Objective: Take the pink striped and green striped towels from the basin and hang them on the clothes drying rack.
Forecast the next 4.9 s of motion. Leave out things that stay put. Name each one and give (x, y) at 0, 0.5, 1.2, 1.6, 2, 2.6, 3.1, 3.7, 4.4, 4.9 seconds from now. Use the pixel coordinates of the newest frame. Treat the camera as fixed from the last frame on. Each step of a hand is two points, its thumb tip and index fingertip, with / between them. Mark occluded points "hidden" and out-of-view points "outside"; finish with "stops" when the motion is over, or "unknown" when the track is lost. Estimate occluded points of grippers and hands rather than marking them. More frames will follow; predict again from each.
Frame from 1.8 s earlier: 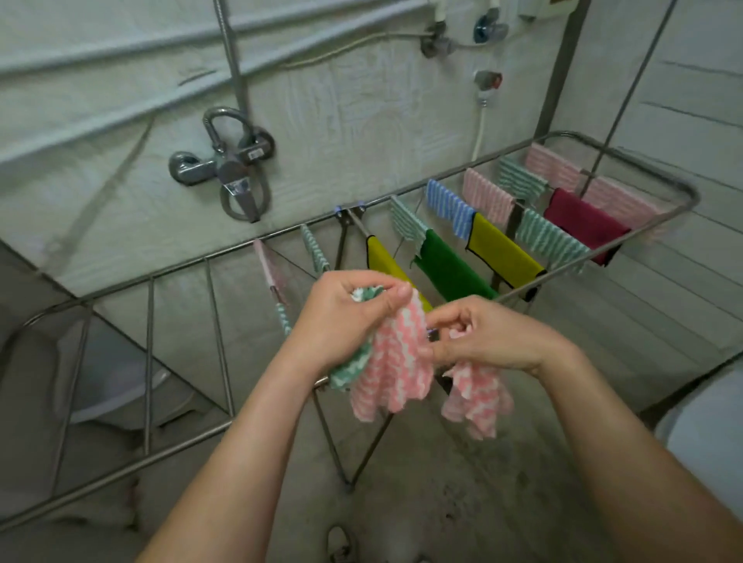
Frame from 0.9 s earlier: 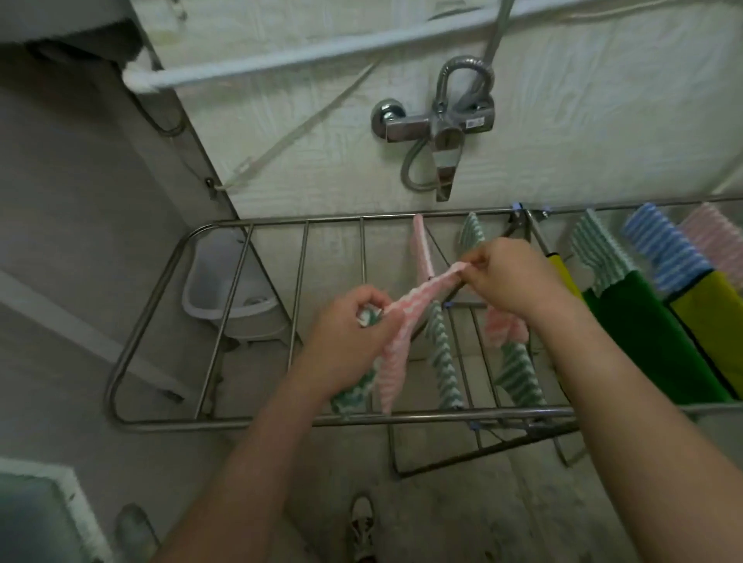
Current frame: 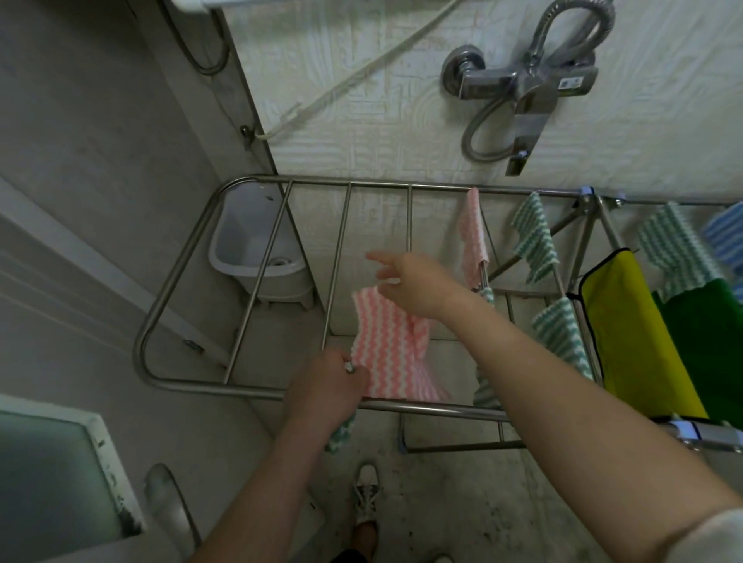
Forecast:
pink striped towel: (385, 346) (403, 328) (406, 322) stops
pink striped towel: (420, 339) (445, 369) (436, 377) (466, 403) (573, 482) (470, 217) (414, 187) (407, 138) (405, 176) (405, 174)
green striped towel: (341, 432) (353, 411) (369, 381) (393, 382) (396, 379) (340, 252) (345, 243) (360, 208) (390, 255) (393, 251)
left hand: (363, 366)/(352, 374) (413, 357)/(400, 359) (386, 334)/(391, 338) (454, 330)/(453, 326) (493, 300)/(440, 338) (382, 213)/(367, 205) (364, 211)/(376, 200) (365, 213)/(373, 205) (406, 251)/(404, 241) (406, 253)/(403, 248)
right hand: (382, 287)/(367, 254) (410, 320)/(426, 341) (419, 326)/(420, 310) (451, 348)/(446, 265) (505, 349)/(502, 339) (507, 204)/(492, 203) (457, 203)/(448, 215) (450, 190)/(441, 203) (416, 259)/(414, 253) (422, 261)/(417, 252)

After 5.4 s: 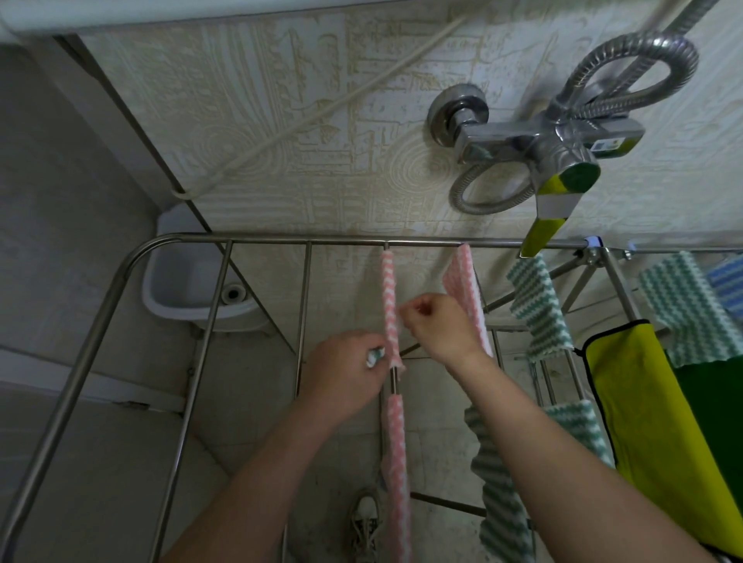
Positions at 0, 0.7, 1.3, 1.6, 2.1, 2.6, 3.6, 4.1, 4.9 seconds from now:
pink striped towel: (391, 308) (374, 304) (365, 299) (365, 299) (365, 299) (365, 299) (365, 299) (379, 295) (367, 277)
green striped towel: (375, 356) (351, 357) (355, 336) (353, 345) (320, 327) (345, 321) (295, 283) (301, 277) (333, 329)
left hand: (390, 358)/(396, 356) (359, 314)/(362, 303) (349, 324)/(349, 303) (325, 301)/(336, 310) (261, 281)/(274, 270) (323, 329)/(334, 316) (306, 333)/(300, 292) (307, 340)/(306, 284) (473, 330)/(509, 338)
right hand: (400, 307)/(399, 317) (393, 268)/(395, 279) (371, 310)/(367, 310) (380, 300)/(361, 313) (379, 331)/(368, 336) (374, 263)/(361, 262) (313, 280)/(314, 291) (383, 317)/(391, 319) (525, 367)/(512, 385)

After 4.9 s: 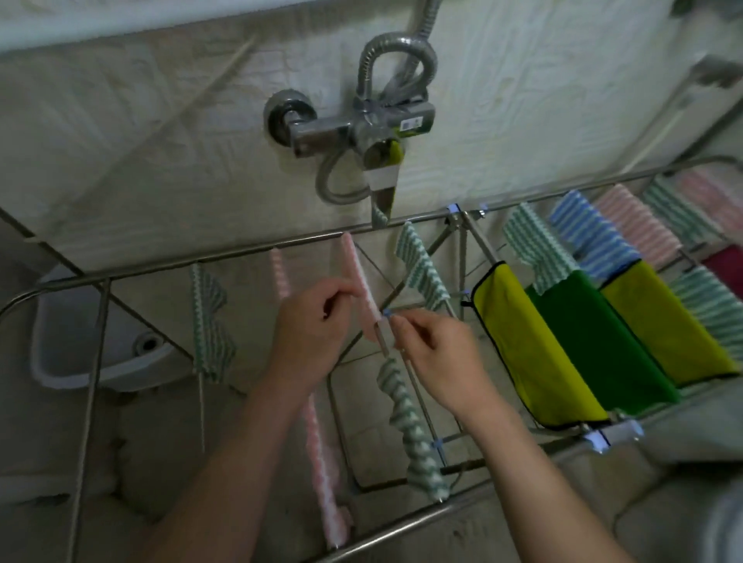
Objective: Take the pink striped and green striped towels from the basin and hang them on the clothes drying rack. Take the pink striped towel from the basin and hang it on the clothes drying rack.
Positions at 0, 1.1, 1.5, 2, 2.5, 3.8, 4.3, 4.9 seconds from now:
pink striped towel: hidden hidden outside outside outside outside outside (379, 554)
left hand: (346, 295)/(371, 292) outside outside outside outside outside (630, 554)/outside (264, 535)/(283, 509)
right hand: (396, 316)/(392, 335) outside outside outside outside outside outside (486, 473)/(511, 484)

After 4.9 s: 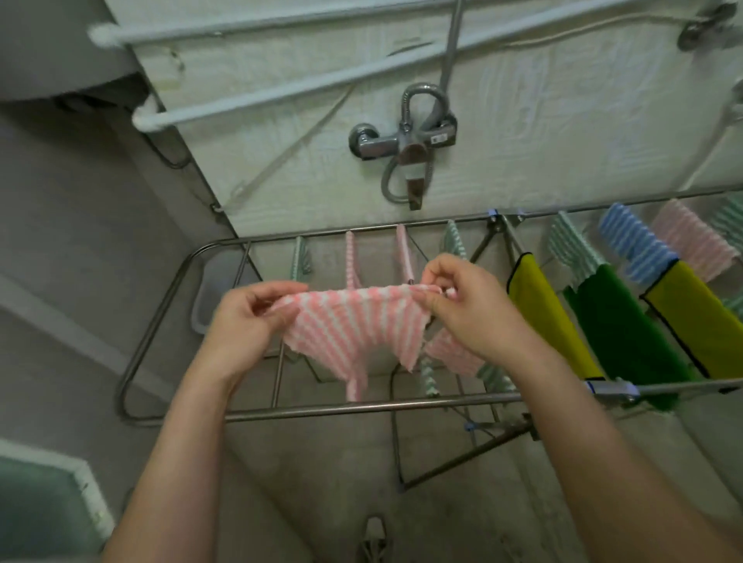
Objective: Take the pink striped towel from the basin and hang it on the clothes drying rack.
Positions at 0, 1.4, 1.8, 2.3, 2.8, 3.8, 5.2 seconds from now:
pink striped towel: (352, 329) (281, 347) (284, 350) (267, 366) stops
pink striped towel: (453, 352) (341, 372) (340, 371) (329, 321) (273, 303) (179, 354) (210, 333)
left hand: (299, 307)/(308, 290) (293, 360)/(284, 335) (287, 371)/(283, 326) (340, 327)/(347, 308) (273, 275)/(275, 284) (161, 372)/(154, 359) (235, 344)/(242, 338)
right hand: (412, 289)/(423, 294) (290, 334)/(289, 321) (292, 340)/(287, 318) (334, 295)/(322, 273) (306, 256)/(288, 260) (200, 312)/(190, 312) (315, 311)/(305, 310)

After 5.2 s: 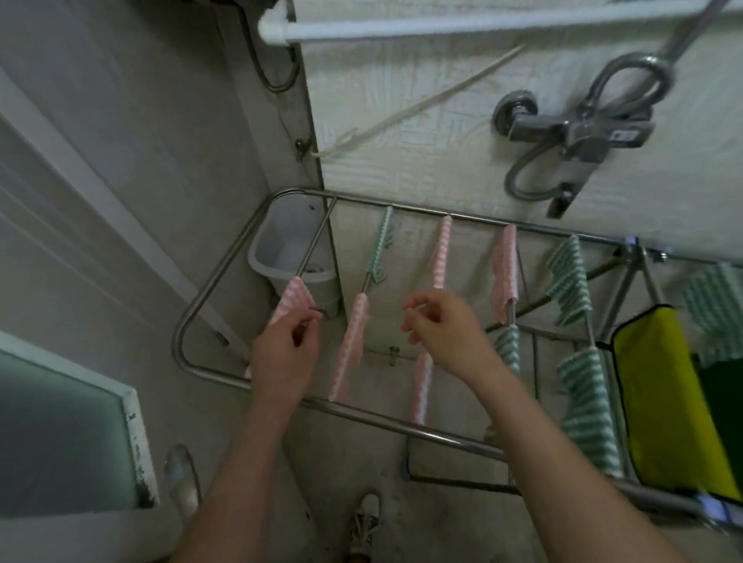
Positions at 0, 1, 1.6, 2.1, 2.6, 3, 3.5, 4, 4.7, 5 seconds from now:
pink striped towel: hidden hidden outside outside outside hidden hidden outside outside (699, 521)
left hand: (313, 324)/(321, 319) outside outside outside outside unknown
right hand: (411, 314)/(404, 313) outside outside outside unknown

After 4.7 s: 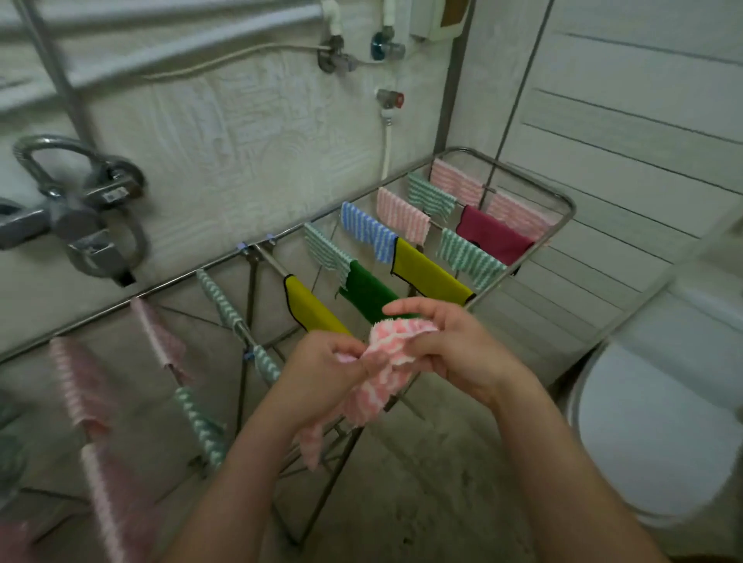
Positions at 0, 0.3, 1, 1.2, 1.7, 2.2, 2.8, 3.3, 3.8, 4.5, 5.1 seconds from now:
pink striped towel: (385, 362) (352, 350) (311, 270) (287, 260) (285, 276) (279, 275) stops
pink striped towel: (313, 439) (273, 455) (242, 345) (224, 318) (200, 303) (186, 293) (221, 299) (253, 258) (271, 297) (145, 403) outside
left hand: (391, 355)/(383, 367) (311, 338)/(320, 360) (249, 274)/(256, 285) (242, 256)/(246, 261) (229, 256)/(228, 266) (220, 264)/(220, 264) (284, 269)/(278, 256) (261, 225)/(258, 217) (221, 293)/(223, 281) (143, 402)/(125, 399) outside
right hand: (404, 353)/(383, 318) (398, 317)/(379, 317) (356, 243)/(350, 246) (338, 214)/(334, 216) (303, 224)/(307, 235) (296, 243)/(299, 243) (283, 270)/(285, 268) (264, 254)/(246, 266) (299, 260)/(274, 268) (100, 369)/(98, 373) outside

